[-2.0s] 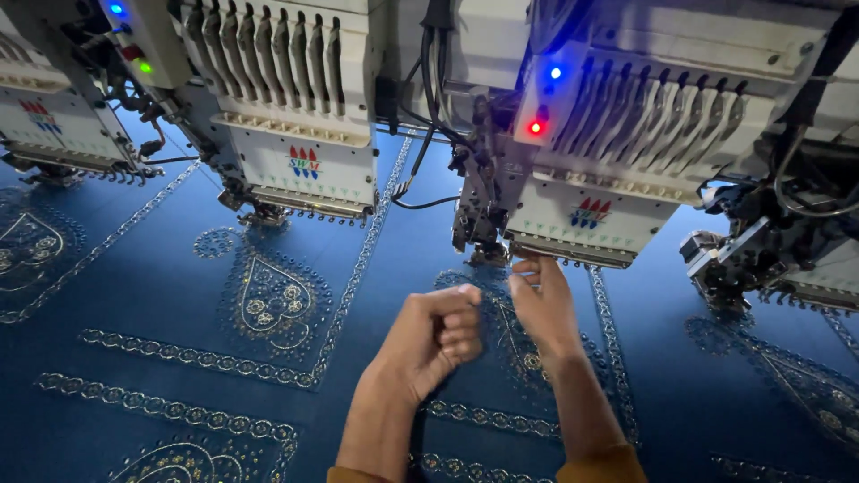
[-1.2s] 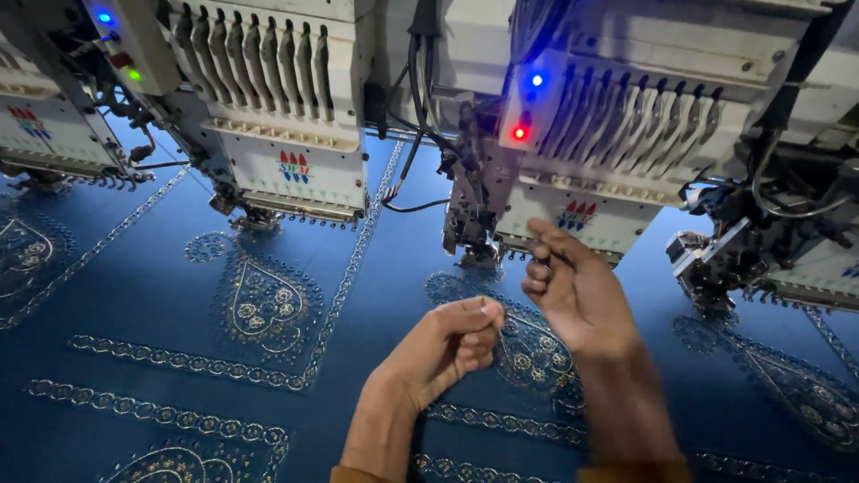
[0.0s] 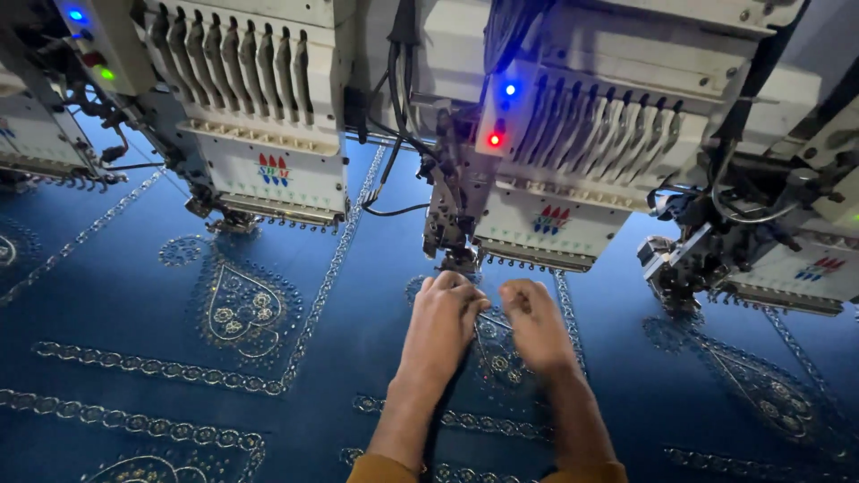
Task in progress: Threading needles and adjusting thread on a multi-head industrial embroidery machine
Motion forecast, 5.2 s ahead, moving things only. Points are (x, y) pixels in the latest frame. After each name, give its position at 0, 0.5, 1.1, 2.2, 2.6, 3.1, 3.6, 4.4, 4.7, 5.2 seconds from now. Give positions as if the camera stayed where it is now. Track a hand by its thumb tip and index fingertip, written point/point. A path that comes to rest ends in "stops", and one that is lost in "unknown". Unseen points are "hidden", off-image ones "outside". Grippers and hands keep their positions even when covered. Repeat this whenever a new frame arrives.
left hand: (487, 303)/(486, 303) (516, 398)/(513, 417) unknown
right hand: (506, 291)/(498, 294) (535, 396)/(530, 428) unknown

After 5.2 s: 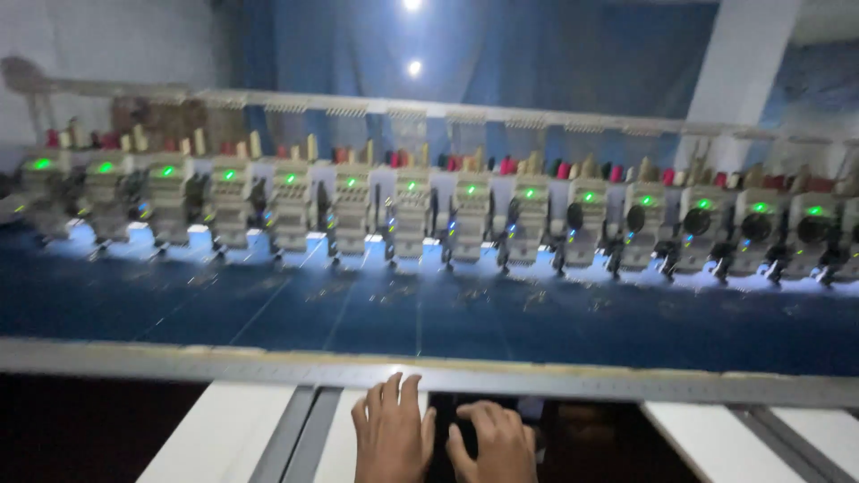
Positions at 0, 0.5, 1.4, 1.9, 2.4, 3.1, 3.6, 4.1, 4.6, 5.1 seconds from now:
left hand: (432, 409)/(419, 374) (500, 319)/(493, 300) (523, 322)/(515, 308) (515, 314)/(503, 303) (518, 305)/(503, 296) (517, 303)/(505, 299) (516, 304)/(504, 298) (515, 302)/(504, 302) (504, 278)/(496, 279) (524, 271)/(517, 266)
right hand: (452, 426)/(458, 409) (513, 329)/(515, 318) unknown

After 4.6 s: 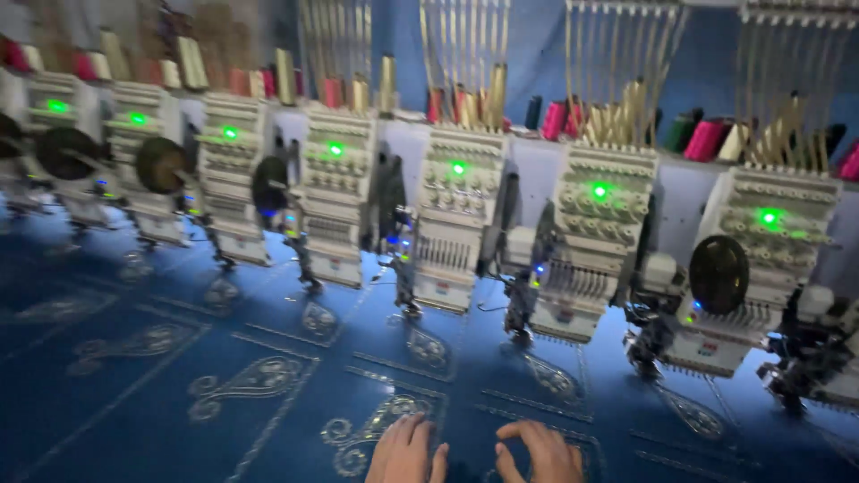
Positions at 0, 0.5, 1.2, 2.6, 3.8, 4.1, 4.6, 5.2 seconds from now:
left hand: (447, 441)/(433, 425) outside unknown
right hand: (496, 437)/(493, 436) outside unknown

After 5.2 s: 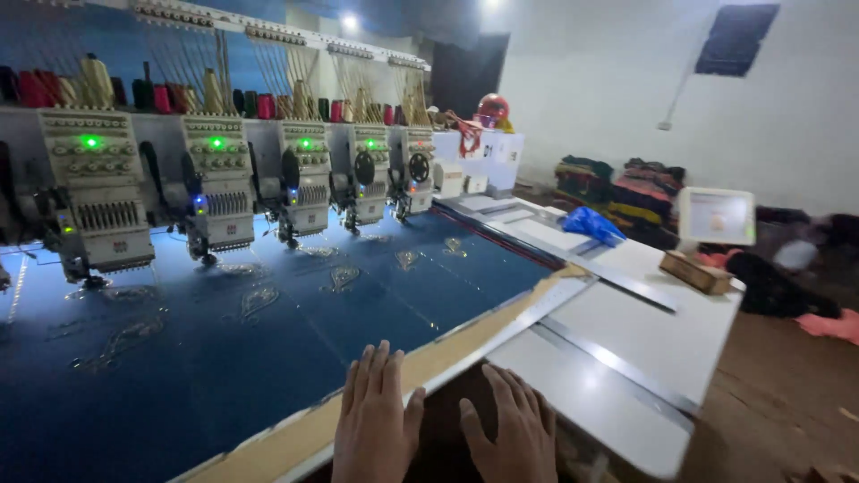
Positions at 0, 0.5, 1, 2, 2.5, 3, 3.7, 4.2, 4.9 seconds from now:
left hand: (422, 385)/(400, 352) (429, 272)/(413, 255) (422, 228)/(413, 218) (402, 240)/(395, 236) stops
right hand: (465, 397)/(485, 366) (444, 278)/(454, 266) (429, 225)/(434, 220) (404, 231)/(408, 230) (408, 224)/(411, 234) (399, 230)/(401, 231) (406, 231)/(403, 232) (403, 225)/(402, 227) (401, 233)/(403, 234)

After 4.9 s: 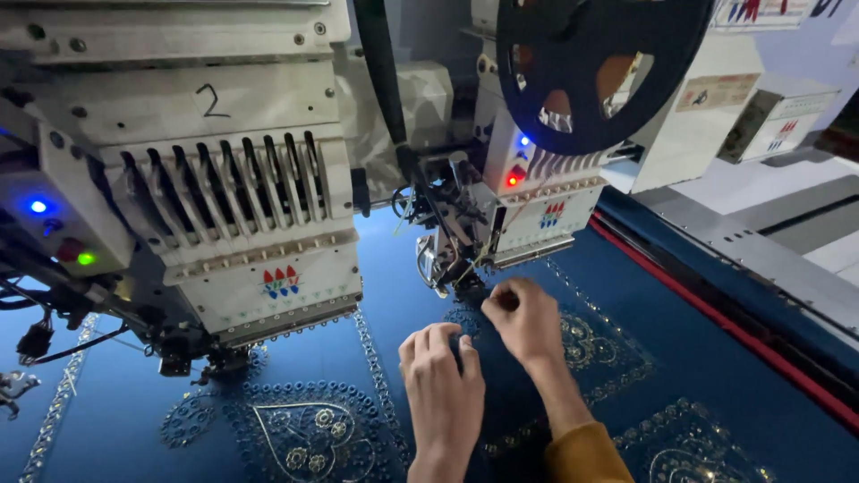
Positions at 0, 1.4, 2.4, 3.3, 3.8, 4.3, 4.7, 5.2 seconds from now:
thin gold embroidery thread: (486, 298) (479, 335) (472, 332) (472, 333) (472, 335) (473, 342) (476, 341) (492, 285)
left hand: (465, 341)/(461, 330) (467, 349)/(484, 360) (453, 322)/(458, 329) (455, 307)/(469, 349) (459, 323)/(463, 338) (454, 325)/(460, 335) (429, 318)/(446, 332) (454, 331)/(456, 341)
right hand: (485, 300)/(495, 305) (485, 403)/(472, 301) (490, 335)/(480, 335) (493, 338)/(483, 337) (486, 340)/(475, 335) (485, 345)/(477, 342) (486, 342)/(481, 341) (494, 282)/(497, 290)

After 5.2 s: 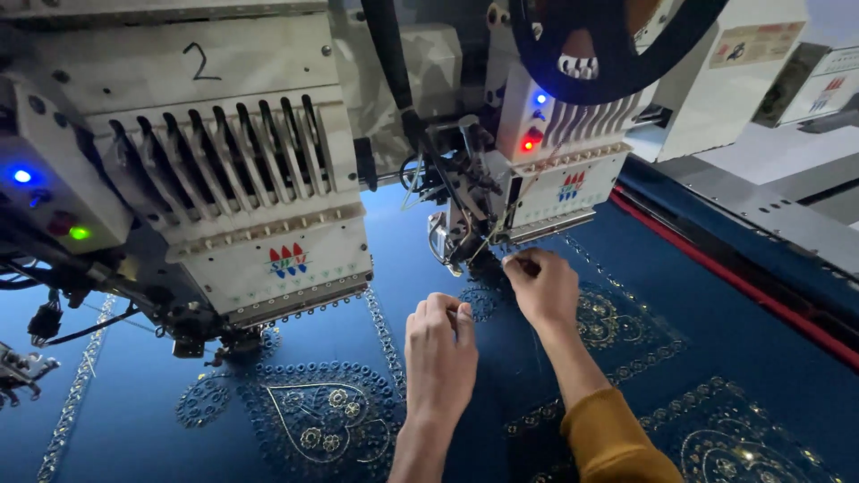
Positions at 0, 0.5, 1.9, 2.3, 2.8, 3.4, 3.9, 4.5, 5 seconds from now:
thin gold embroidery thread: (503, 262) (502, 266) (501, 265) (502, 265) (502, 264) (503, 264) (503, 262) (503, 262) (489, 272)
left hand: (463, 309)/(465, 319) (462, 310)/(462, 319) (480, 301)/(480, 282) (486, 294)/(490, 259) (492, 284)/(494, 248) (494, 285)/(496, 250) (496, 285)/(493, 253) (493, 291)/(493, 251) (486, 271)/(491, 276)
right hand: (505, 258)/(508, 267) (504, 262)/(508, 270) (512, 260)/(511, 261) (511, 268)/(509, 265) (507, 268)/(509, 264) (505, 266)/(509, 263) (509, 267)/(509, 262) (509, 264)/(510, 257) (514, 321)/(506, 324)

